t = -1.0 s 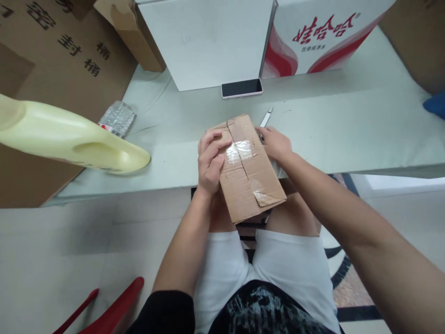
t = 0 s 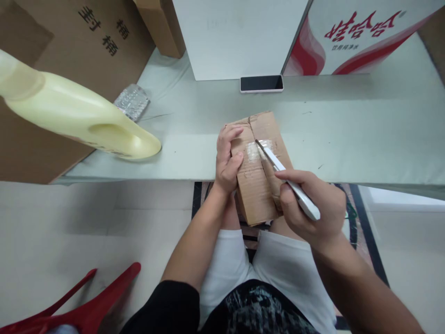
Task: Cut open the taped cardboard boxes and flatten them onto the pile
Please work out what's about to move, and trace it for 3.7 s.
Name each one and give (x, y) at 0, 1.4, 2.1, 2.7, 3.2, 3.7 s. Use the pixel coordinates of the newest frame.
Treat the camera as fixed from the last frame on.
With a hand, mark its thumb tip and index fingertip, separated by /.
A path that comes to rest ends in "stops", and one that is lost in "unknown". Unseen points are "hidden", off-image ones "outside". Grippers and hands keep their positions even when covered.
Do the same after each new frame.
small taped cardboard box: (259, 168) (266, 168) (244, 156) (265, 168) (279, 162) (289, 160)
white utility knife: (289, 182) hidden (301, 160) stops

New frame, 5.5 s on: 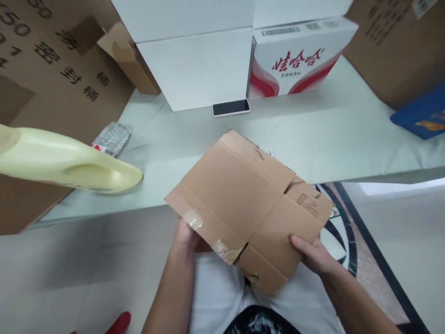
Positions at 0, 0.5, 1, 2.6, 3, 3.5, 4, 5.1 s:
small taped cardboard box: (249, 210) (424, 67) (345, 47) (342, 71) stops
long taped cardboard box: (132, 61) (132, 61) (132, 61) (153, 106) (203, 127) (210, 140) (218, 155) (227, 161)
right hand: (293, 237)/(281, 227) (388, 134)/(385, 155) (329, 80)/(348, 61) (289, 142)/(288, 137) (290, 143)/(289, 136) (291, 144)/(292, 145) (269, 194)/(259, 173) (295, 171)/(288, 150)

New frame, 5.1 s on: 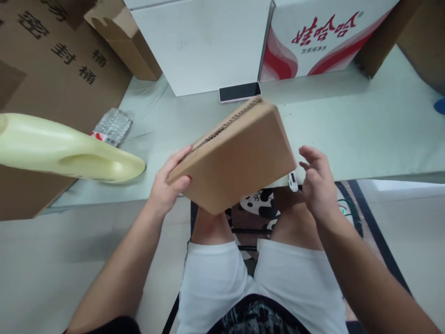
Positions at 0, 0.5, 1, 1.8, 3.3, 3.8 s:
white utility knife: (293, 179) (293, 179) (293, 179) (309, 158) (349, 147) (344, 161)
long taped cardboard box: (235, 156) (239, 168) (237, 162) (250, 161) (250, 159) (253, 165)
left hand: (192, 179)/(196, 154) (194, 162)/(206, 176) (198, 180)/(202, 157) (215, 175)/(202, 138) (208, 170)/(195, 145) (214, 192)/(208, 185)
right hand: (313, 167)/(305, 142) (291, 167)/(290, 144) unknown

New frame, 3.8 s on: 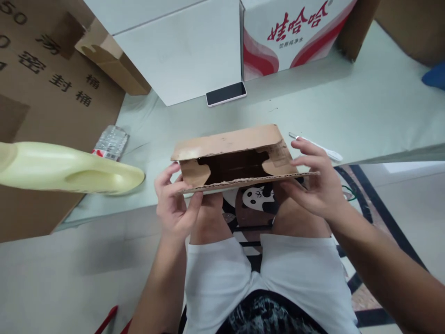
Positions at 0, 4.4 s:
long taped cardboard box: (235, 162) (220, 202)
left hand: (202, 192)/(195, 186) (163, 200)/(174, 189)
right hand: (281, 181)/(280, 161) (283, 199)/(291, 189)

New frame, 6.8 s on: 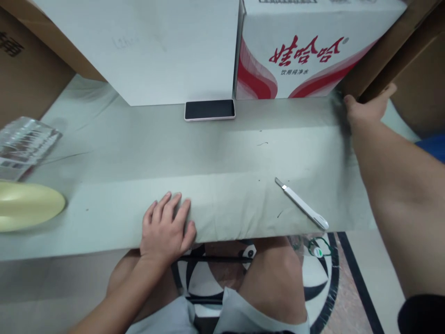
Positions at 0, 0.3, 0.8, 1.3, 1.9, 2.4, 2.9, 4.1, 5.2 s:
long taped cardboard box: (396, 58) (380, 52) (394, 44) (382, 94) stops
taped cardboard box with black print: (66, 45) (66, 45) (66, 45) (66, 45) (66, 45) (37, 51) (60, 76) (243, 179) (232, 167)
left hand: (190, 221)/(190, 201) (188, 221)/(189, 201) (189, 221)/(190, 201) (189, 220)/(189, 200) (168, 206)/(169, 193) (43, 83)/(25, 67) (50, 79)/(9, 85) (201, 101)/(197, 80) (212, 137)/(209, 119)
right hand: (344, 98)/(379, 84) (353, 95)/(368, 86) (346, 107)/(360, 89) unknown

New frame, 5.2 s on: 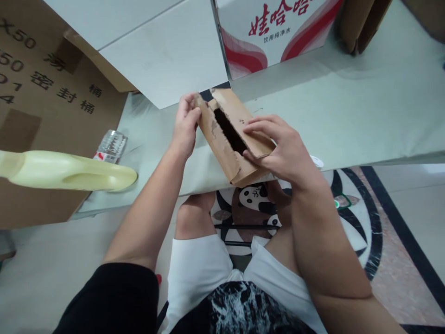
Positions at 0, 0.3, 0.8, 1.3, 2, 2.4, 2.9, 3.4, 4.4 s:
white utility knife: (317, 161) (317, 161) (317, 161) (317, 161) (279, 143) (266, 74) (275, 96) (266, 110) (257, 122)
taped cardboard box with black print: (233, 135) (232, 138) (191, 155) (213, 146) (224, 146) (254, 146) (258, 149) stops
left hand: (201, 105)/(199, 94) (212, 117)/(216, 110) unknown
right hand: (242, 154)/(242, 132) (252, 143)/(238, 136) (217, 167)/(211, 140) (228, 159)/(217, 161) (284, 146)/(277, 140) (265, 82)/(256, 63) (241, 106)/(236, 82) (232, 106)/(232, 108) (234, 123)/(228, 121)

